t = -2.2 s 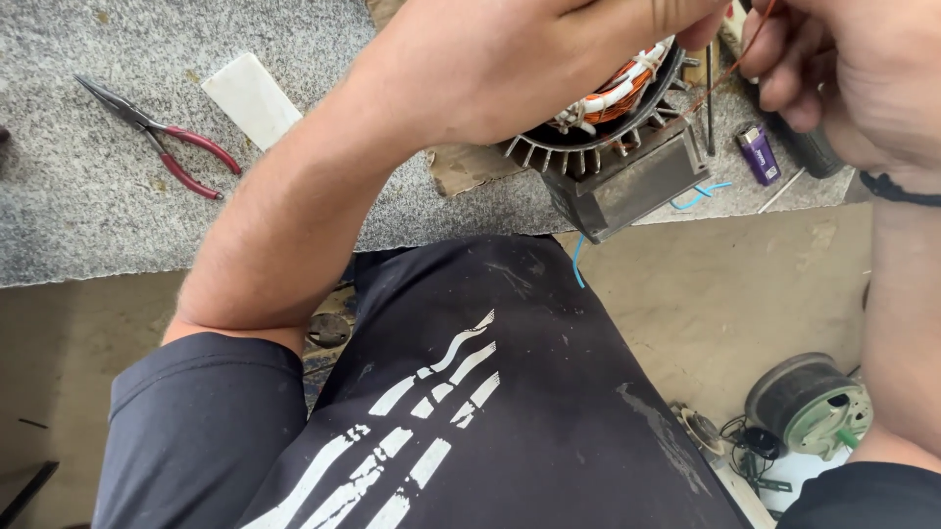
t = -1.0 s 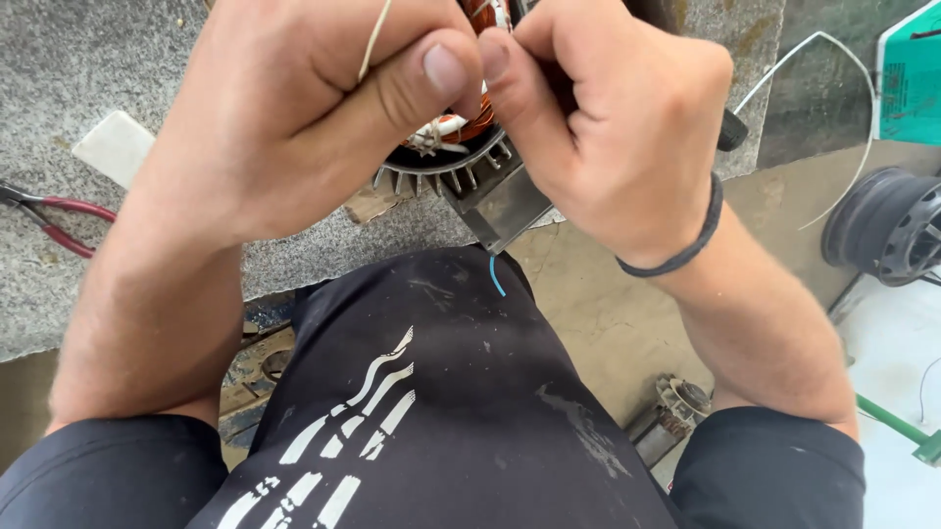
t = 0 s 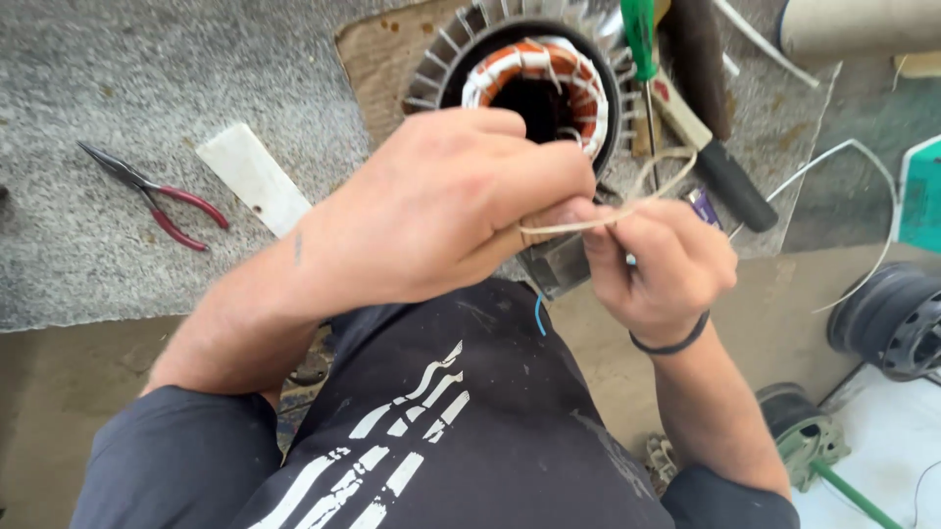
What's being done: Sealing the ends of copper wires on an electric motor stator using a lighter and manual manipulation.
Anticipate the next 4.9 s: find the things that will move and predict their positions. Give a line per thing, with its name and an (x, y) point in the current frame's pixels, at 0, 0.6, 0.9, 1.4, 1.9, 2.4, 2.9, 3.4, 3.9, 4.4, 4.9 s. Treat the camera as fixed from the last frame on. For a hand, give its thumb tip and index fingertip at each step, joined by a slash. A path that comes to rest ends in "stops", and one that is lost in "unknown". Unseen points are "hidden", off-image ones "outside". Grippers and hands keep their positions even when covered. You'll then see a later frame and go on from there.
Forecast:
electric motor stator with copper windings: (532, 110) (532, 110) (532, 110) (532, 110) (532, 110) (517, 147) (498, 125) (503, 132) (494, 135) (494, 135) (506, 136)
white lacing string: (617, 213) (598, 271) (595, 272) (640, 259) (620, 224) (598, 185) (550, 207) (571, 212) (522, 186) (523, 212) (534, 196)
thin copper wire needle: hidden hidden hidden hidden hidden hidden (503, 5) outside outside outside hidden
left hand: (584, 215)/(554, 203) (567, 232)/(494, 216) (570, 218)/(510, 209) (652, 198)/(626, 203) (555, 216)/(584, 246) (561, 191)/(564, 188) (559, 198)/(522, 182) (556, 195)/(524, 197) (494, 162)/(491, 165) (462, 135)/(456, 139) (544, 150)/(524, 77)
right hand: (599, 220)/(613, 229) (566, 159)/(582, 157) (579, 160)/(596, 166) (605, 65)/(576, 66) outside/(691, 14) outside (541, 148)/(566, 144) (510, 120)/(534, 142) (501, 119)/(521, 138) (507, 143)/(515, 159) (534, 115)/(529, 123)

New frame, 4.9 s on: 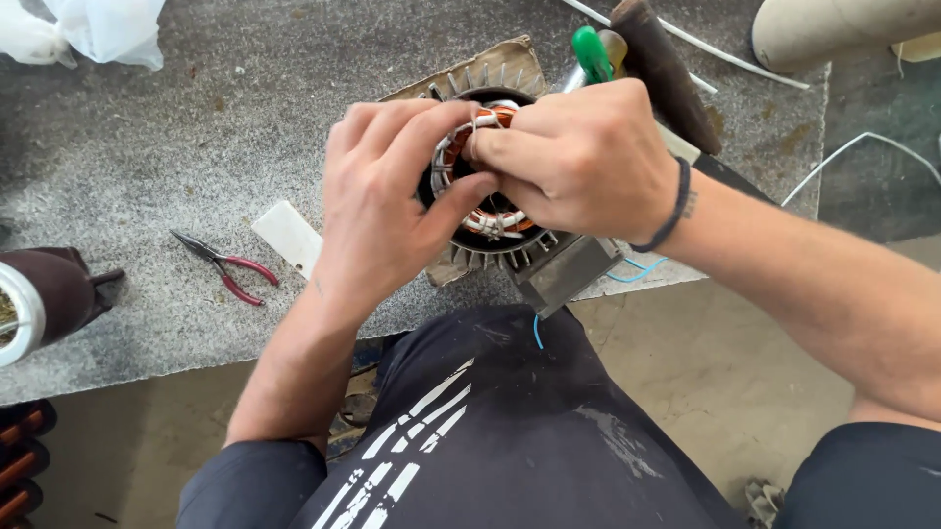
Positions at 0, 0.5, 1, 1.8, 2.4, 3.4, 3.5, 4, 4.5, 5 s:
electric motor stator with copper windings: (488, 169) (491, 168) (487, 163) (493, 160) (492, 180) (484, 160) (484, 160) (483, 164) (484, 150) (498, 161)
white lacing string: (496, 213) (525, 173) (535, 186) (568, 227) (594, 259) (625, 214) (627, 211) (594, 205) (562, 200) (580, 217)
thin copper wire needle: hidden hidden hidden (812, 48) (813, 174) hidden hidden hidden hidden hidden
left hand: (494, 174)/(469, 118) (511, 189)/(498, 189) (539, 199)/(511, 197) (528, 206)/(506, 213) (571, 238)/(502, 250) (602, 209)/(539, 215) (605, 211)/(543, 211) (570, 212)/(556, 210) (571, 214)/(550, 194) (581, 211)/(538, 192)
right hand: (484, 147)/(482, 154) (501, 78)/(494, 88) (491, 14)/(483, 76) (744, 154)/(711, 217) (761, 271)/(723, 297) (592, 229)/(618, 209) (638, 215)/(644, 250) (586, 173)/(581, 227) (584, 147)/(582, 212) (674, 286)/(668, 346)

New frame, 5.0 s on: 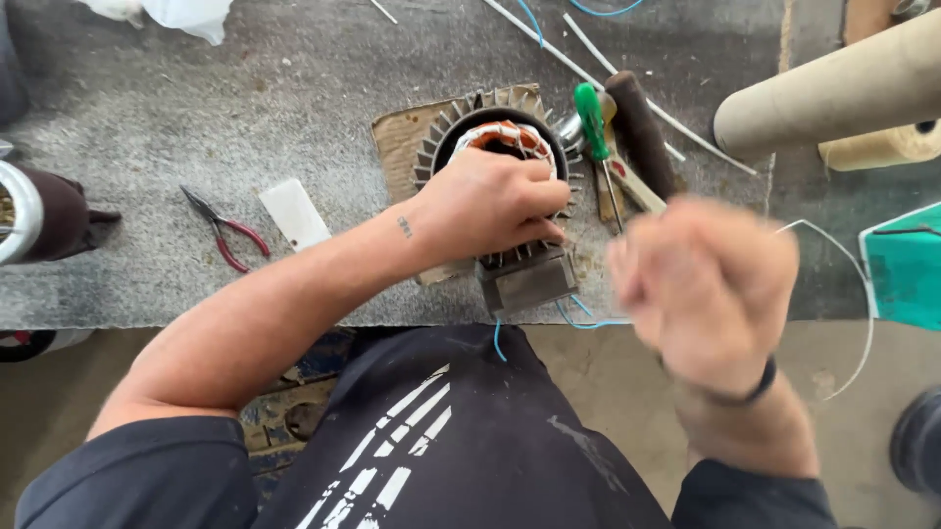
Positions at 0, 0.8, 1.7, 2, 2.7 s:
white lacing string: (568, 209) (591, 234) (601, 226) (594, 213) (574, 237)
thin copper wire needle: hidden hidden hidden (663, 244) (600, 290)
left hand: (565, 226)/(531, 203) (557, 221)/(532, 228) (569, 222)/(541, 227) (570, 208)/(546, 214) (558, 179)/(541, 189)
right hand: (640, 226)/(630, 297) (709, 262)/(667, 308) (758, 233)/(704, 294) (738, 289)/(665, 303) (646, 351)/(638, 335)

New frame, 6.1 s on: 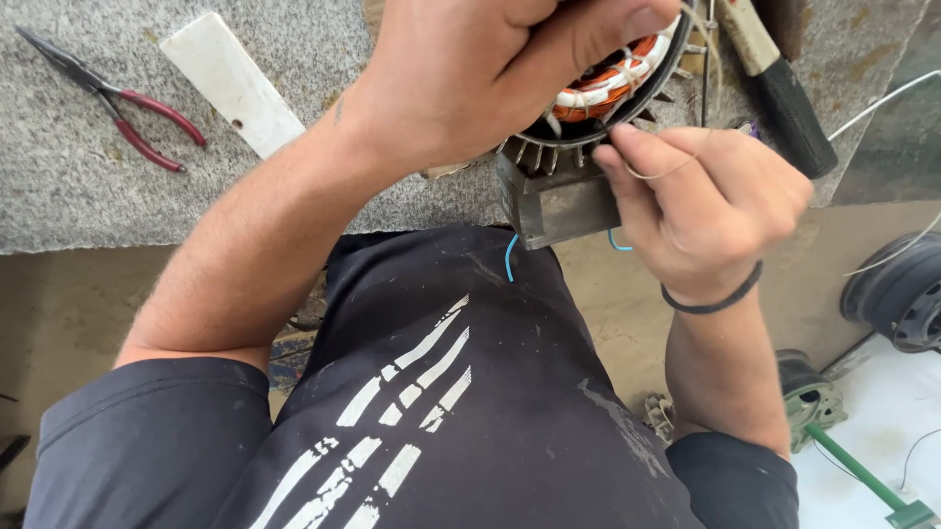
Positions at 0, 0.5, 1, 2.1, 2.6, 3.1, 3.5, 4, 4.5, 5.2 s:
electric motor stator with copper windings: (581, 51) (581, 51) (581, 51) (581, 51) (581, 51) (581, 51) (581, 51) (581, 51) (580, 7) (580, 33)
white lacing string: (662, 170) (627, 164) (614, 183) (666, 13) outside (765, 38) (865, 101) hidden hidden (720, 133)
thin copper wire needle: hidden hidden hidden hidden hidden hidden outside hidden hidden (807, 277)
right hand: (614, 146)/(624, 141) (624, 51)/(640, 96) (575, 54)/(601, 84) unknown

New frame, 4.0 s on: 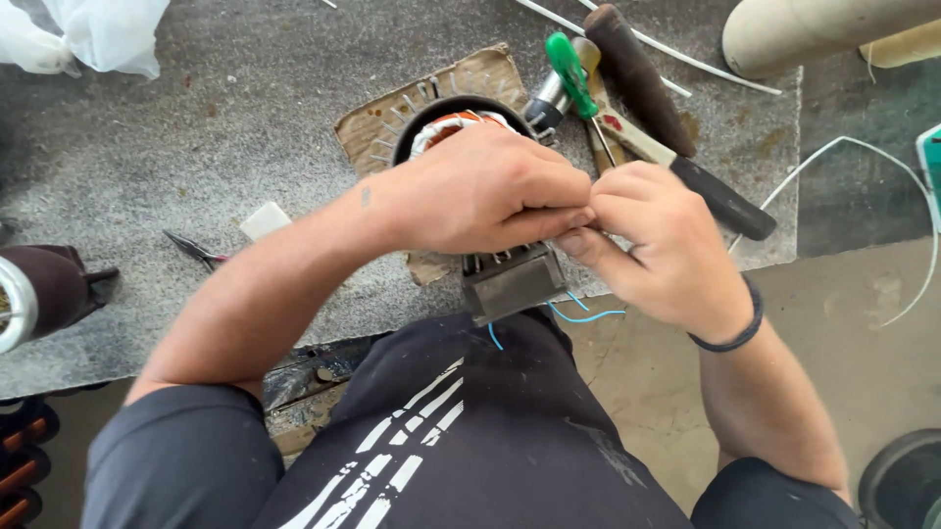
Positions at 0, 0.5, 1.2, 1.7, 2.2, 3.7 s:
electric motor stator with copper windings: (470, 169) (472, 167) (488, 177) (484, 177) (485, 174) (478, 190)
white lacing string: hidden hidden (520, 237) (508, 235) (505, 236) (544, 171)
thin copper wire needle: hidden hidden (602, 318) (596, 369) (584, 376) (591, 182)
left hand: (583, 220)/(542, 216) (521, 247)/(490, 207) (523, 245)/(482, 227) (523, 244)/(475, 230) (522, 245)/(483, 230) (483, 196)/(489, 207)
right hand: (566, 237)/(587, 222) (573, 175)/(563, 232) (563, 225)/(591, 271) (537, 250)/(577, 291) (518, 232)/(568, 279) (577, 190)/(577, 206)

